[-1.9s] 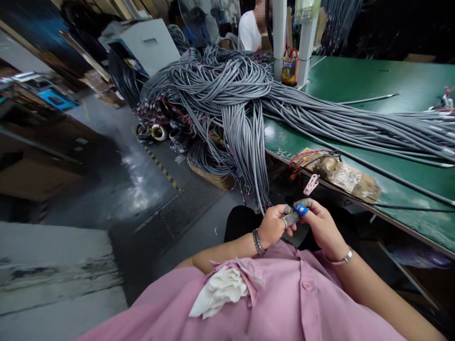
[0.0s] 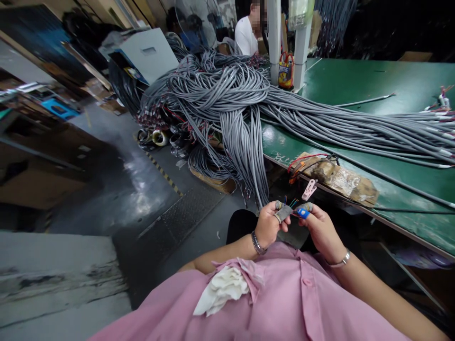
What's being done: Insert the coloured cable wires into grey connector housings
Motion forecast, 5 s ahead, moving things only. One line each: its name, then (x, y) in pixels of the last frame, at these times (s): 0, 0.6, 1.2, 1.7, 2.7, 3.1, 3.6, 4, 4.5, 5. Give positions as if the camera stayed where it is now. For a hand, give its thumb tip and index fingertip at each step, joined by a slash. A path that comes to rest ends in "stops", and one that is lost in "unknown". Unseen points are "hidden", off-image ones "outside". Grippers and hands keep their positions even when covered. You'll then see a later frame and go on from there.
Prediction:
grey connector housing: (284, 213) (285, 210) (285, 214) (287, 215) (290, 224) (289, 223) (290, 223) (290, 216) (294, 208) (293, 212)
grey cable with coloured wire ends: (294, 207) (295, 206) (297, 209) (298, 214) (302, 222) (302, 223) (303, 222) (307, 221) (310, 212) (309, 217)
left hand: (290, 208)/(288, 214) (293, 205)/(289, 213) (293, 210)/(287, 216) (294, 213)/(288, 219) (300, 220)/(293, 227) (298, 218)/(292, 226) (299, 219)/(293, 226) (301, 215)/(296, 219) (303, 208)/(301, 208) (303, 211)/(297, 215)
right hand: (299, 211)/(298, 212) (301, 206)/(301, 208) (310, 206)/(302, 209) (303, 212)/(302, 213) (304, 212)/(300, 210) (302, 212)/(303, 215) (304, 211)/(305, 214) (322, 187)/(307, 195) (323, 182)/(305, 191) (328, 182)/(308, 192)

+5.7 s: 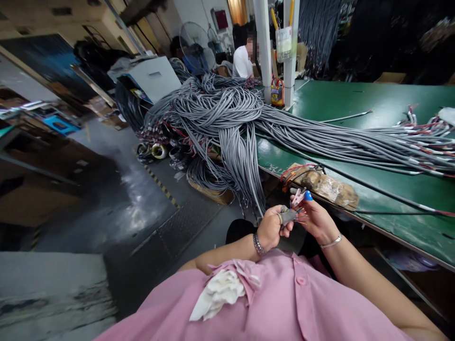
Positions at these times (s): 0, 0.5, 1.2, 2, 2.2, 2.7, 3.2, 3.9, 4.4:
grey connector housing: (288, 217) (287, 220) (285, 214) (287, 224) (293, 234) (291, 231) (282, 221) (286, 214) (285, 221)
grey cable with coloured wire ends: (301, 215) (299, 219) (294, 209) (294, 216) (297, 226) (297, 227) (294, 218) (296, 213) (296, 219)
left hand: (294, 214)/(289, 218) (293, 217)/(288, 222) (291, 209)/(287, 216) (294, 220)/(289, 227) (301, 232)/(295, 235) (300, 227)/(295, 234) (289, 217)/(287, 224) (293, 212)/(292, 214) (292, 216)/(289, 222)
right hand: (307, 191)/(295, 197) (313, 191)/(298, 197) (309, 189)/(296, 196) (298, 212)/(297, 214) (291, 221)/(294, 223) (296, 220)/(298, 222) (308, 203)/(308, 211) (306, 189)/(296, 196) (310, 189)/(298, 196)

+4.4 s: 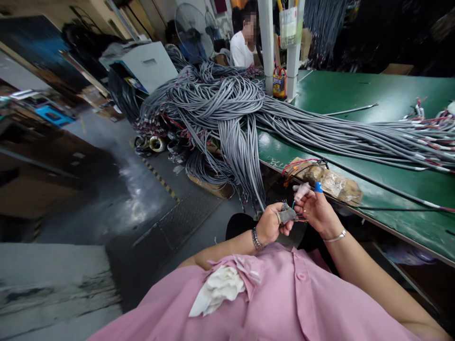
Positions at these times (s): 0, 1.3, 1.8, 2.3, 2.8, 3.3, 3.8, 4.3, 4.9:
grey cable with coloured wire ends: (298, 214) (290, 210) (290, 210) (296, 206) (299, 207) (295, 212) (293, 209) (296, 206) (291, 200)
right hand: (314, 184)/(300, 191) (294, 209)/(295, 212) (294, 209)/(296, 211) (309, 189)/(299, 197) (312, 182)/(297, 191) (304, 207)/(299, 214) (304, 199)/(303, 205) (311, 190)/(302, 198) (311, 186)/(299, 193)

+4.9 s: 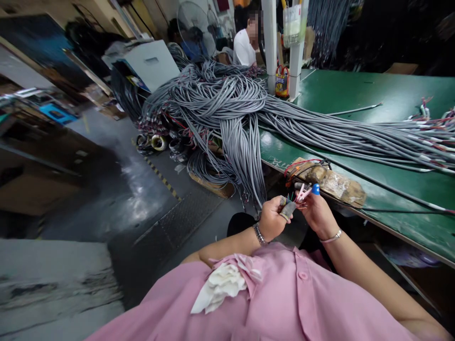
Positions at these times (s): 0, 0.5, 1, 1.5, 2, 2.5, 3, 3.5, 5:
grey connector housing: (288, 210) (288, 212) (288, 213) (290, 209) (289, 208) (286, 213) (283, 213) (286, 209) (291, 222)
grey cable with coloured wire ends: (294, 201) (294, 202) (297, 206) (300, 206) (300, 205) (293, 205) (290, 207) (296, 205) (295, 212)
left hand: (295, 205)/(291, 211) (294, 207)/(290, 214) (296, 207)/(293, 213) (297, 204)/(294, 212) (296, 203)/(292, 211) (294, 208)/(290, 214) (290, 207)/(288, 214) (293, 203)/(291, 210) (301, 218)/(296, 224)
right hand: (314, 186)/(302, 194) (316, 185)/(303, 190) (311, 187)/(303, 191) (316, 184)/(302, 191) (315, 183)/(302, 190) (305, 196)/(295, 201) (295, 209)/(295, 210) (314, 187)/(301, 194) (297, 209)/(297, 212)

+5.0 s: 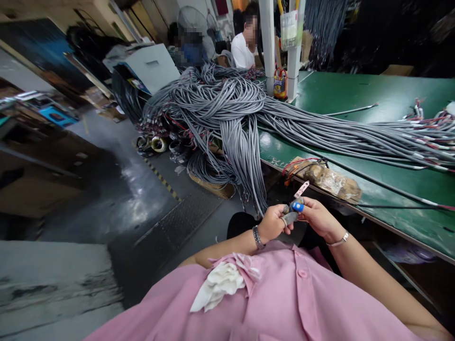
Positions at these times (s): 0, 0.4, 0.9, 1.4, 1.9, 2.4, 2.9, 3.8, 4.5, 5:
grey connector housing: (289, 218) (289, 217) (282, 209) (287, 206) (289, 207) (288, 217) (285, 211) (283, 211) (284, 213) (285, 216)
left hand: (299, 214)/(294, 220) (298, 214)/(293, 220) (288, 203)/(286, 211) (294, 200)/(292, 208) (294, 202)/(292, 210) (297, 213)/(292, 221) (292, 206)/(290, 214) (289, 206)/(289, 212) (289, 208)/(289, 218) (292, 212)/(290, 222)
right hand: (295, 205)/(295, 209) (298, 209)/(300, 212) (303, 199)/(302, 203) (312, 185)/(304, 194) (313, 181)/(299, 187) (300, 209)/(302, 213) (301, 208)/(299, 211) (296, 207)/(298, 211) (296, 206)/(296, 209) (294, 209)/(293, 211)

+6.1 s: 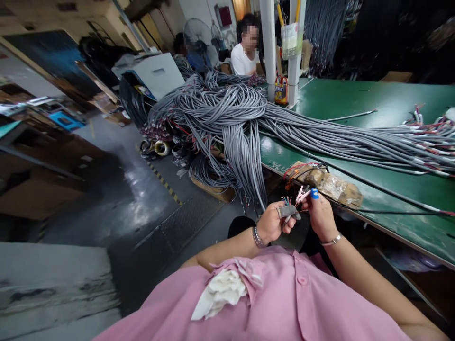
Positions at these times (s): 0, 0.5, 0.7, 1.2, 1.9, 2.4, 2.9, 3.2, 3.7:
grey connector housing: (287, 211) (288, 211) (287, 211) (287, 213) (287, 213) (285, 216) (293, 227) (285, 215) (285, 221)
grey cable with coloured wire ends: (294, 204) (294, 205) (294, 204) (294, 206) (294, 206) (290, 207) (295, 219) (284, 205) (285, 210)
left hand: (295, 208)/(296, 215) (295, 208)/(294, 214) (294, 208)/(293, 213) (294, 209)/(294, 214) (294, 206)/(292, 213) (291, 210)/(290, 217) (304, 226)/(300, 231) (292, 209)/(289, 217) (292, 216)/(291, 222)
right hand: (313, 190)/(303, 198) (311, 188)/(302, 195) (312, 188)/(303, 195) (315, 189)/(301, 194) (311, 188)/(300, 194) (312, 192)/(300, 198) (296, 214)/(297, 217) (302, 214)/(299, 210) (292, 211)/(290, 213)

